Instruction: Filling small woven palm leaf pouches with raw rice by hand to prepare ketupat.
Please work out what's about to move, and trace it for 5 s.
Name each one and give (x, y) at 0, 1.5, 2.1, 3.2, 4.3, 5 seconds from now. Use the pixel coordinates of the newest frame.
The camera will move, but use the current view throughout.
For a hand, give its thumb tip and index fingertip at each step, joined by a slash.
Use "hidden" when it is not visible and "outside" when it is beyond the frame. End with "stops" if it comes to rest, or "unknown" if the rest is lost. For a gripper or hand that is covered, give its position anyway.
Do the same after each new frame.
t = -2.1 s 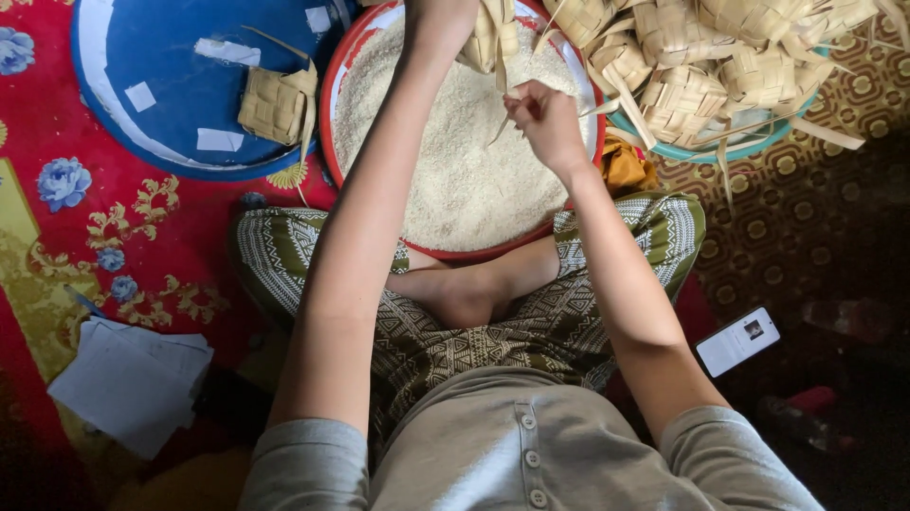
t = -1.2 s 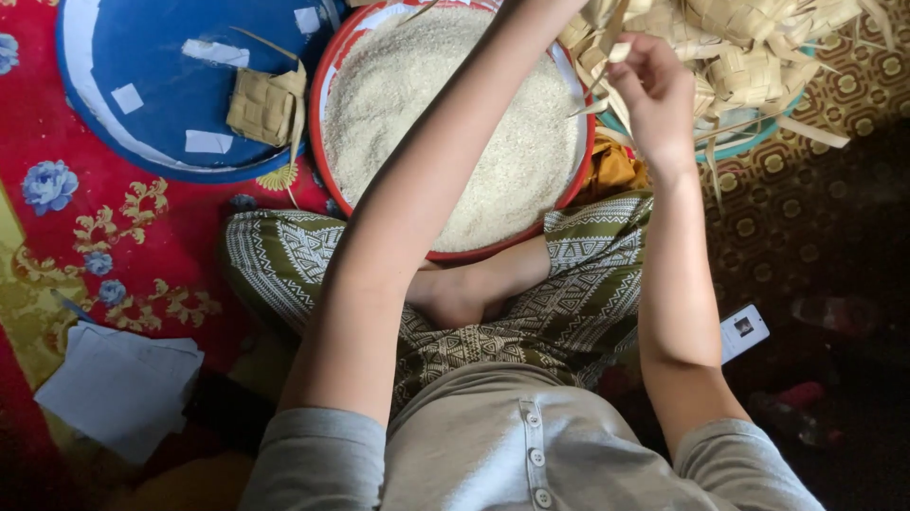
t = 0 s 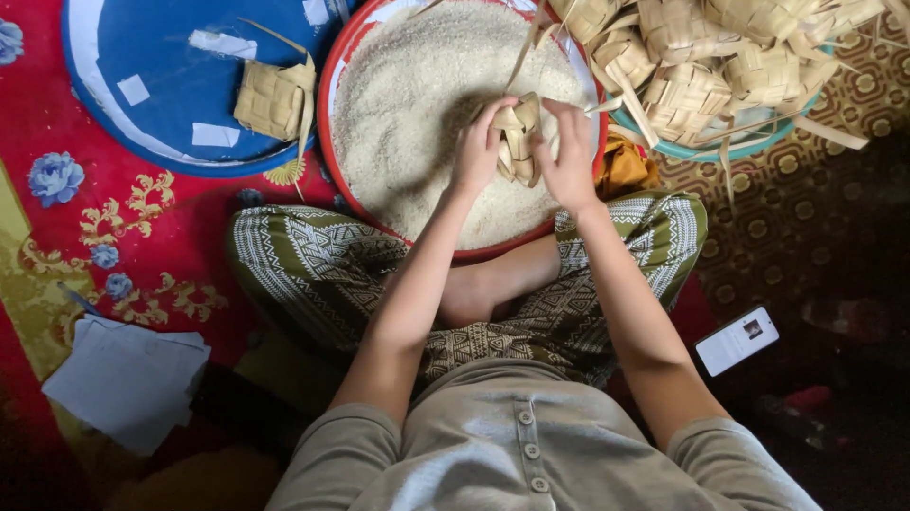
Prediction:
woven palm leaf pouch: (519, 138) (497, 135) (507, 124) (511, 128) (505, 127) (502, 126)
left hand: (495, 124)/(516, 94) (486, 123)/(495, 120) (492, 130)/(492, 126) (492, 135)/(494, 130) (495, 154)/(491, 144) (491, 158)/(491, 145)
right hand: (540, 137)/(541, 100) (469, 146)/(489, 110) (470, 142)/(490, 109) (476, 143)/(497, 121) (486, 149)/(494, 119) (486, 147)/(491, 111)

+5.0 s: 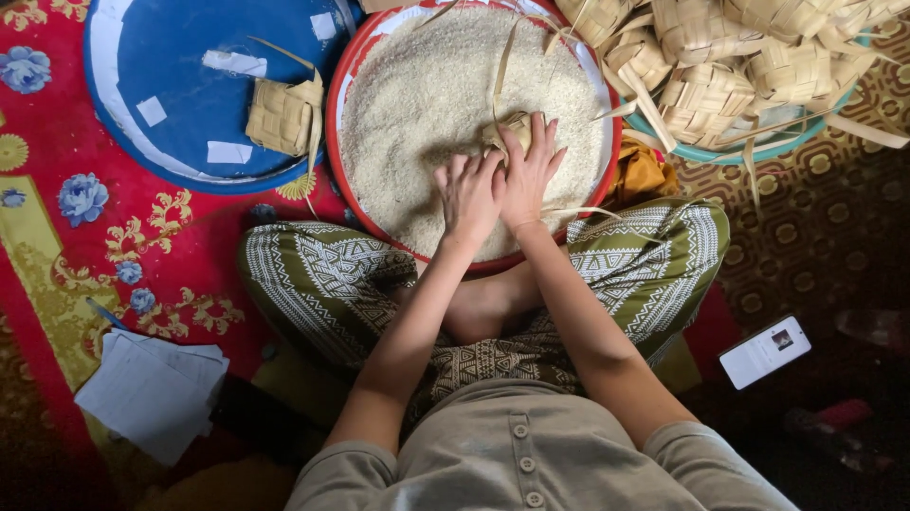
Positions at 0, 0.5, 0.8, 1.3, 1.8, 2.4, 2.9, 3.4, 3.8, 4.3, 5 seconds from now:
left hand: (501, 172)/(501, 159) (497, 173)/(497, 173) (476, 154)/(476, 147) (428, 124)/(436, 118) (429, 107)/(468, 102) (428, 121)/(446, 111) (471, 100)/(510, 96) (431, 124)/(441, 109) (474, 105)/(486, 102) (425, 114)/(445, 113) (423, 128)/(438, 121)

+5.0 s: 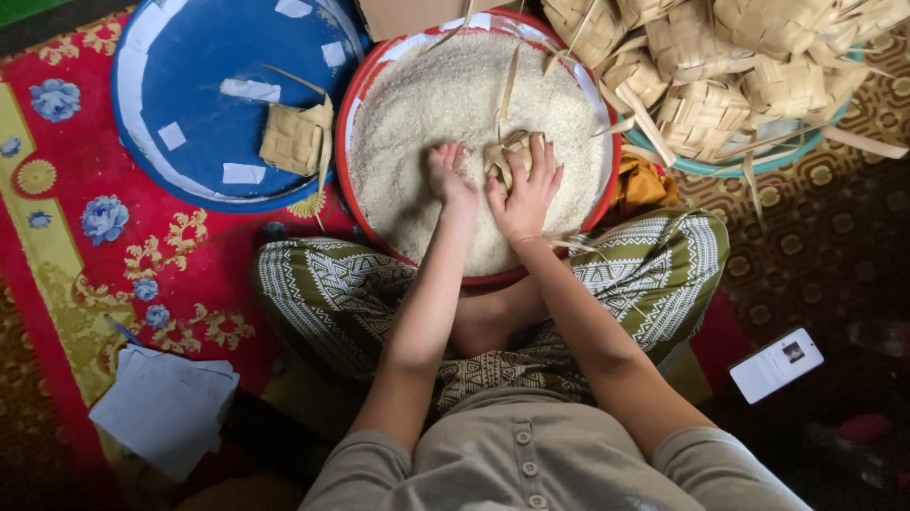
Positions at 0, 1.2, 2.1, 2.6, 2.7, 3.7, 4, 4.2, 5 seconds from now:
left hand: (430, 150)/(444, 143) (476, 125)/(508, 128) (484, 125)/(518, 128) (432, 149)/(450, 135) (432, 141)/(452, 132) (457, 190)/(424, 172) (445, 170)/(431, 154) (429, 143)/(451, 143) (471, 114)/(506, 112)

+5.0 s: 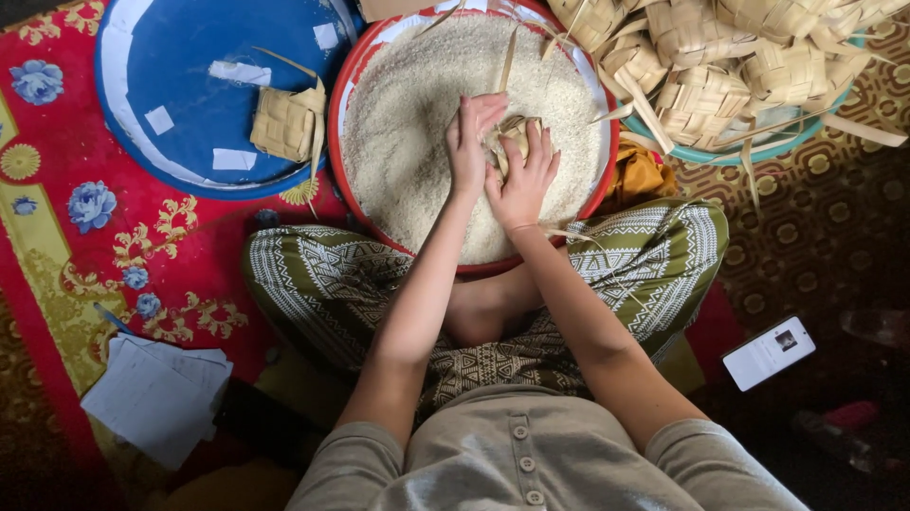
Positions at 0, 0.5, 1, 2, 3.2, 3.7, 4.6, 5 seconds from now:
left hand: (464, 97)/(500, 96) (419, 130)/(434, 117) (472, 117)/(500, 111) (445, 116)/(465, 109) (437, 120)/(453, 113) (472, 102)/(515, 101) (456, 106)/(489, 106) (471, 129)/(482, 121)

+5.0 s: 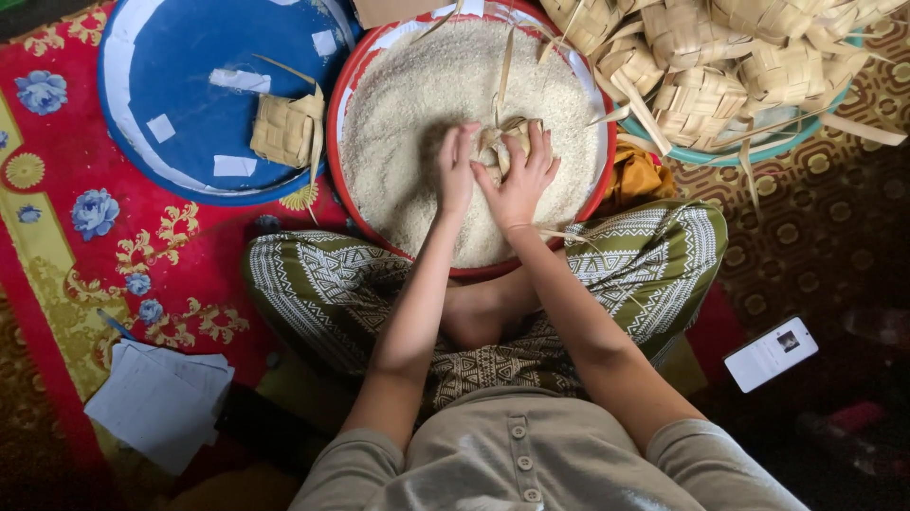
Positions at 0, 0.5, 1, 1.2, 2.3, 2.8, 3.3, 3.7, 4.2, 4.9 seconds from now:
left hand: (468, 130)/(479, 122) (495, 144)/(504, 137) (494, 146)/(500, 135) (455, 144)/(456, 133) (437, 128)/(452, 118) (463, 92)/(503, 90) (430, 119)/(446, 108) (481, 93)/(508, 93) (432, 128)/(445, 112) (475, 123)/(488, 114)
right hand: (468, 161)/(503, 136) (484, 151)/(509, 131) stops

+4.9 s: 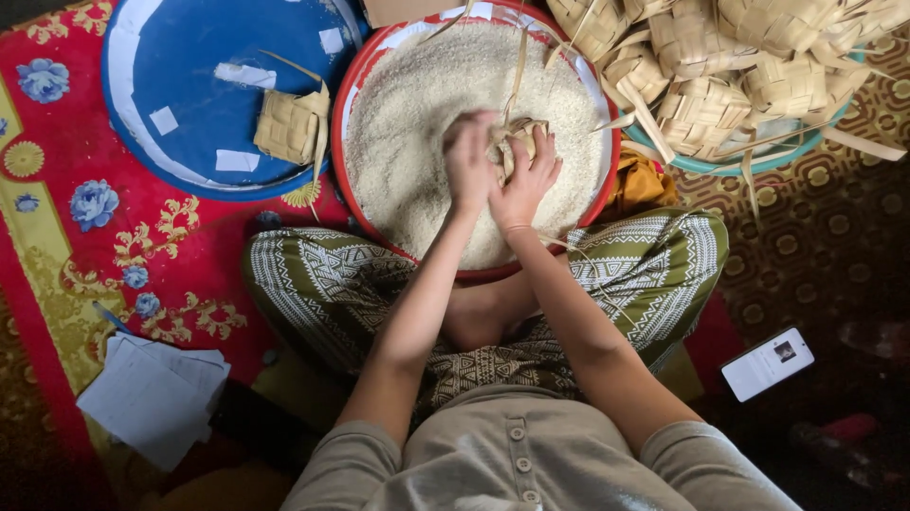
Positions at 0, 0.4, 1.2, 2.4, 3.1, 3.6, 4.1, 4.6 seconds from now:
left hand: (481, 125)/(494, 116) (432, 120)/(448, 117) (441, 128)/(454, 114) (470, 104)/(502, 102) (438, 112)/(461, 115) (458, 127)/(463, 124) (456, 99)/(485, 110) (460, 131)/(461, 128)

